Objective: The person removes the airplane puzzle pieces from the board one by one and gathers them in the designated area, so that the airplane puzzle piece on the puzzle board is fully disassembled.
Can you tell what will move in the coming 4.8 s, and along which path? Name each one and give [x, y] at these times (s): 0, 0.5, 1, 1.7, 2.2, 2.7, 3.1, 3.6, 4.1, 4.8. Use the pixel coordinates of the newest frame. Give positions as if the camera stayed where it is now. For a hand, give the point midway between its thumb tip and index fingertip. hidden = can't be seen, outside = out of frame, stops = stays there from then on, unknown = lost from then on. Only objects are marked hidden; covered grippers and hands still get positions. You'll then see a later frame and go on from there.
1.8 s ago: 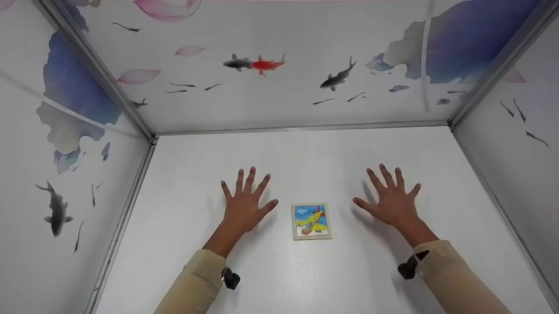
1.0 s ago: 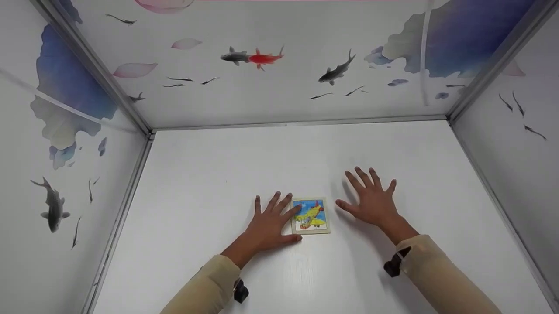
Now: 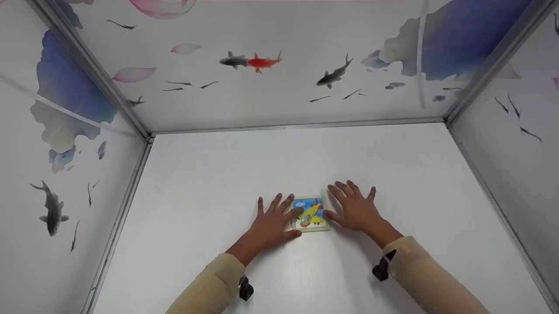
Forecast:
right hand: [331, 199] [319, 206] [307, 208] [300, 209] [297, 207] [298, 209] [296, 210] [298, 211] [298, 210] [306, 204]

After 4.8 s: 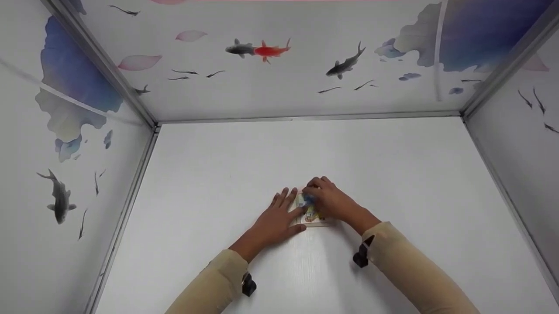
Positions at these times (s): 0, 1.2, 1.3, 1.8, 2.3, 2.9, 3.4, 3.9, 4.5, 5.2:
blue corner puzzle piece with cloud: [308, 198] [347, 186] stops
right hand: [311, 198] [351, 188] [351, 187] [352, 187] [351, 187] [336, 191] [317, 197] stops

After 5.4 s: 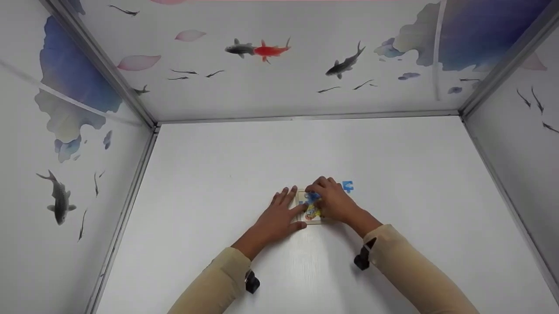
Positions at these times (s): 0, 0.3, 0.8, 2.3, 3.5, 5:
blue sky edge puzzle piece: [313, 196] [313, 196] [313, 197] [353, 187] [363, 186] [364, 184]
right hand: [314, 198] [314, 199] [314, 199] [355, 189] [366, 189] [331, 197]

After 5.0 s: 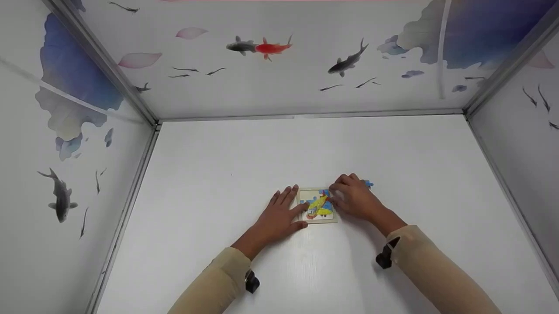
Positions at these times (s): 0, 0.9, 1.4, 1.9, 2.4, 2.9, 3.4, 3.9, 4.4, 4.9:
puzzle piece with red and yellow airplane tail: [326, 194] [325, 194] [325, 195] [325, 195] [325, 195] [326, 193] [337, 191] [356, 188] [374, 183] [381, 183]
right hand: [333, 196] [329, 197] [328, 196] [327, 197] [328, 196] [330, 195] [342, 192] [360, 190] [378, 186] [385, 186]

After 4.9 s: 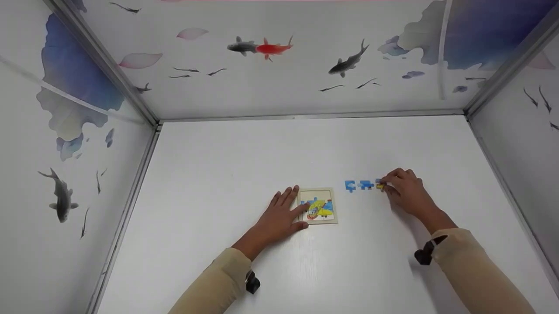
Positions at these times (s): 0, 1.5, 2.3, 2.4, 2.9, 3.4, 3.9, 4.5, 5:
right hand: [385, 187] [385, 187] [385, 187] [385, 187] [385, 186] [377, 183] [360, 184] [337, 193] [321, 203]

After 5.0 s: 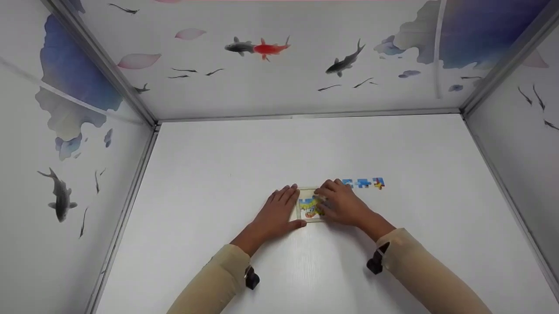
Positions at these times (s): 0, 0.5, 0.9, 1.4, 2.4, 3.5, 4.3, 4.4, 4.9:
blue puzzle piece with yellow wing: [305, 204] [305, 204] [304, 203] [305, 203] [304, 203] [334, 198] [349, 199] stops
right hand: [319, 201] [308, 207] [305, 206] [305, 205] [305, 205] [337, 200] [352, 202] stops

